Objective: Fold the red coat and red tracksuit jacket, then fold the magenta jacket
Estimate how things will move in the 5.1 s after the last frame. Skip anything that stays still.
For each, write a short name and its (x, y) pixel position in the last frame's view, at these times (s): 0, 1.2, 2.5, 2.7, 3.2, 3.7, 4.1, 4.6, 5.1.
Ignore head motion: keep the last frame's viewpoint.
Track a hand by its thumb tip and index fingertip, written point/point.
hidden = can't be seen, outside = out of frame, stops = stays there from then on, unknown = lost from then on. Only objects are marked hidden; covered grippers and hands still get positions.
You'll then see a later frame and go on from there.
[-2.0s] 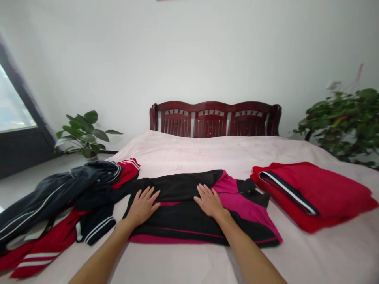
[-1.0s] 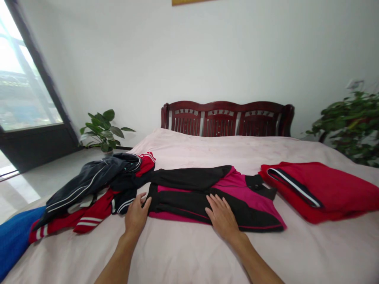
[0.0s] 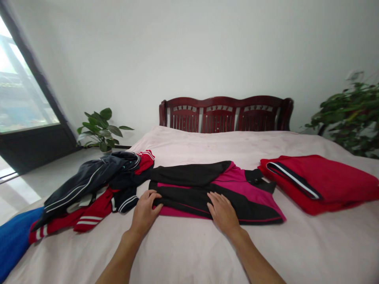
left hand: (160, 203)/(161, 198) (171, 203)/(172, 192) (158, 177)/(162, 173) (162, 173)/(164, 170) (167, 180)/(169, 172) (168, 181)/(169, 172) (160, 180)/(163, 177) (158, 179)/(151, 177) unknown
right hand: (210, 203)/(207, 194) (221, 200)/(222, 190) (220, 167)/(220, 168) (221, 163)/(220, 164) (225, 169)/(227, 165) (211, 175)/(212, 168) (214, 173)/(216, 167) (173, 190)/(174, 180) (174, 184)/(169, 172)

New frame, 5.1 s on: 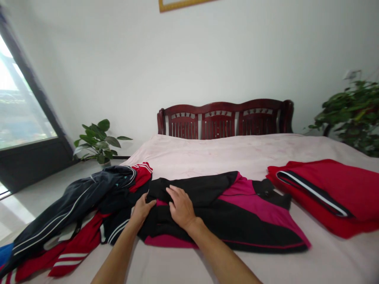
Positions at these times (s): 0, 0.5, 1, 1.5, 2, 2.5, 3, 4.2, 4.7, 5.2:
magenta and black jacket: (217, 213) (221, 212) (223, 213) (223, 213) (223, 212) (223, 213) (223, 212) (223, 213) (221, 213) (229, 211)
right hand: (173, 203)/(167, 188) (184, 187)/(180, 186) (186, 191)/(185, 183) (186, 186)/(182, 185) (184, 188)/(183, 185) (174, 203)/(173, 190) (177, 204)/(170, 201) (180, 200)/(179, 190) (160, 194)/(164, 185) unknown

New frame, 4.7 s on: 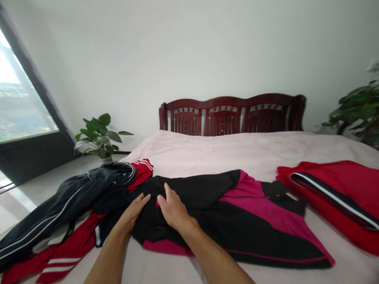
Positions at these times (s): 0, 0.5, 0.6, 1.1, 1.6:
magenta and black jacket: (228, 219) (237, 218) (242, 218) (249, 221) (249, 219)
left hand: (154, 195)/(154, 192) (168, 186)/(173, 179) (177, 184)/(179, 177) (203, 183)/(205, 178) (242, 238)/(237, 213)

